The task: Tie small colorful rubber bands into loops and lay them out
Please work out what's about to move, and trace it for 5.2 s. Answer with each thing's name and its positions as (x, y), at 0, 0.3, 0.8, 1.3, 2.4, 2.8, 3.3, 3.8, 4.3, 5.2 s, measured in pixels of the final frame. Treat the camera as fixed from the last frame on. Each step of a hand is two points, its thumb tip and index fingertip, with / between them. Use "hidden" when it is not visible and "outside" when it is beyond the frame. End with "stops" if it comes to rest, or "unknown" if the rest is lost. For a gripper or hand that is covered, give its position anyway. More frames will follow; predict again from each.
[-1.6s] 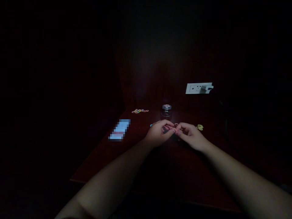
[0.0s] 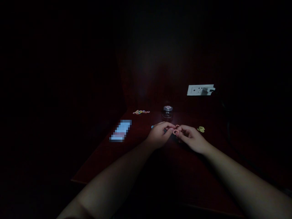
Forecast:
left hand: (173, 129)/(177, 128) (174, 133)/(179, 131) (176, 132)/(175, 132) (177, 135)/(177, 132) (174, 130)/(176, 128) (174, 130)/(177, 130) (175, 131)/(178, 132) (175, 131)/(176, 131) (175, 134)/(176, 134) (177, 134)/(175, 133)

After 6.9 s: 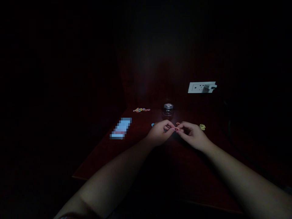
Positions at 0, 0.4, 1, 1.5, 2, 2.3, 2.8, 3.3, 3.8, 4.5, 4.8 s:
right hand: (176, 131)/(177, 132) (176, 131)/(178, 134) (178, 130)/(178, 132) (178, 129)/(180, 133) (179, 129)/(179, 132) (179, 127)/(180, 131) (177, 132)/(176, 125) (177, 129)/(175, 128) (178, 128)/(177, 128) (178, 129)/(177, 130) (178, 128)/(178, 125)

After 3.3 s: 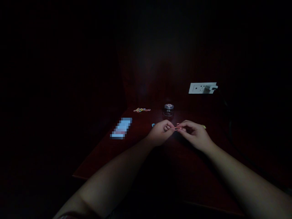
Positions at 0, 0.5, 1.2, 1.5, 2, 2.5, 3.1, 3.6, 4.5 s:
orange rubber band: (177, 128) (178, 128) (178, 130) (177, 127) (177, 129) (175, 136) (175, 133) stops
left hand: (175, 130)/(174, 129) (177, 131)/(176, 129) (176, 130)/(175, 130) (175, 129)/(174, 128) (176, 132)/(174, 130) (175, 136)/(175, 136) (175, 133)/(172, 133) (176, 135)/(174, 136) (177, 134)/(174, 134)
right hand: (178, 130)/(176, 128) (178, 129)/(178, 129) (178, 130)/(178, 130) (179, 128)/(178, 126) (177, 129)/(178, 132) (176, 136)/(178, 138) (177, 134)/(178, 135) (176, 131)/(178, 136) (176, 131)/(178, 136)

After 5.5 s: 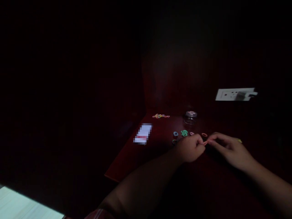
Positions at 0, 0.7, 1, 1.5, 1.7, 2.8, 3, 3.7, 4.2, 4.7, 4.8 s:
orange rubber band: (205, 143) (206, 131) (205, 133) (205, 134) (205, 134) (205, 134) (205, 134) (205, 134) (205, 134) hidden hidden
pink rubber band: hidden hidden hidden hidden hidden hidden hidden (169, 123) (164, 132) (182, 132) (193, 133)
left hand: (203, 144)/(202, 147) (202, 143)/(201, 145) (201, 143)/(199, 145) (176, 124)/(175, 129) (161, 121)/(164, 124) (169, 116)/(169, 115) (170, 116)/(169, 116) (168, 121)/(168, 121) (164, 131)/(163, 131) (183, 134)/(181, 132) (193, 134)/(191, 132)
right hand: (208, 140)/(208, 143) (207, 130)/(208, 131) (204, 134)/(206, 133) (205, 121)/(210, 128) (199, 129)/(210, 137) (195, 151)/(200, 153) (195, 150)/(200, 153) (195, 150)/(201, 154) (196, 150)/(203, 158) (201, 141)/(211, 147) (203, 141)/(212, 146)

